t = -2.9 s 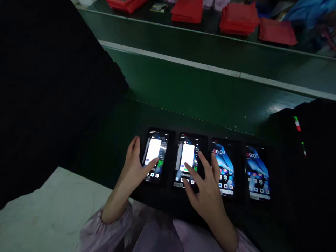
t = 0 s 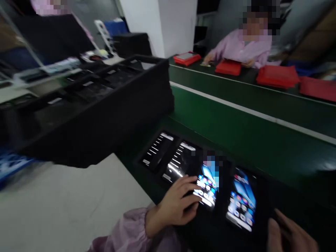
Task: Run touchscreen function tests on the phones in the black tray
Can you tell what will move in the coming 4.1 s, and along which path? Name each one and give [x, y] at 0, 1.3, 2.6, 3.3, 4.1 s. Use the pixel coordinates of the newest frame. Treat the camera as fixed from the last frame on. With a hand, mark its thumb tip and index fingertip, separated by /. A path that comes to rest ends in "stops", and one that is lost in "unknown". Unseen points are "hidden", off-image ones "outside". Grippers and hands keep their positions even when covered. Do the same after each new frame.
left hand: [190, 200]/[198, 199] [201, 206]/[208, 197] [207, 191]/[211, 180] stops

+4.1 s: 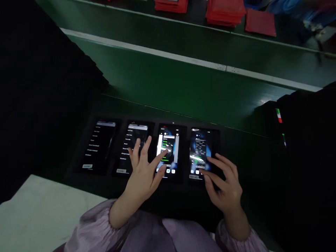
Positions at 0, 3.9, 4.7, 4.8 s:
left hand: [161, 163]/[166, 151] [222, 251]/[210, 235] [201, 206]/[193, 209] [201, 206]/[192, 208]
right hand: [207, 171]/[201, 171] [215, 157]/[219, 165] [228, 161]/[217, 162] [230, 161]/[219, 160]

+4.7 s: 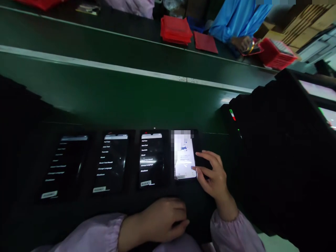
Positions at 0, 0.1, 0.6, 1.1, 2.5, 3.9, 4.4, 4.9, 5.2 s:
black foam tray holding four phones: [132, 165] [132, 165] [132, 165] [132, 165] [132, 165] [132, 165] [156, 176] [156, 173] [166, 172]
right hand: [200, 166]/[192, 169] [202, 165]/[193, 167] [200, 164]/[190, 167] [194, 166]/[187, 172] [186, 169]/[179, 166] [206, 165]/[206, 153] [227, 173]/[226, 159] [212, 168]/[208, 156] [191, 169]/[188, 158]

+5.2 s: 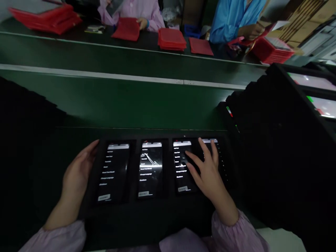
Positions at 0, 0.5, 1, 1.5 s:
black foam tray holding four phones: [168, 170] [187, 165] stops
left hand: [89, 148]/[98, 140] [107, 154]/[108, 143] [118, 155]/[108, 142] [111, 157]/[108, 146]
right hand: [188, 162]/[186, 152] [162, 161]/[160, 153] [183, 159]/[178, 150] [171, 180]/[164, 175]

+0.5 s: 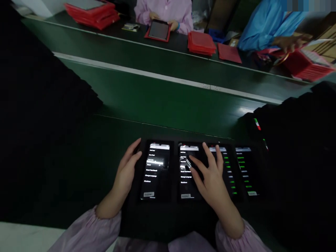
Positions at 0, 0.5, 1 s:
left hand: [142, 150]/[140, 139] [150, 152]/[140, 138] [144, 154]/[139, 142]
right hand: [192, 166]/[189, 158] [217, 169]/[211, 159] [201, 187]/[193, 181]

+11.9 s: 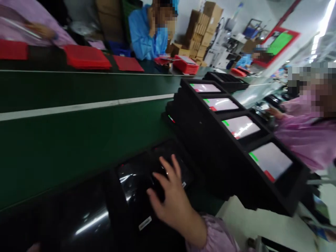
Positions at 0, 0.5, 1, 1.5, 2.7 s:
right hand: [151, 188]/[153, 171] [170, 168]/[176, 156] [168, 167]/[173, 157] [169, 163]/[173, 157] [78, 247]/[99, 203]

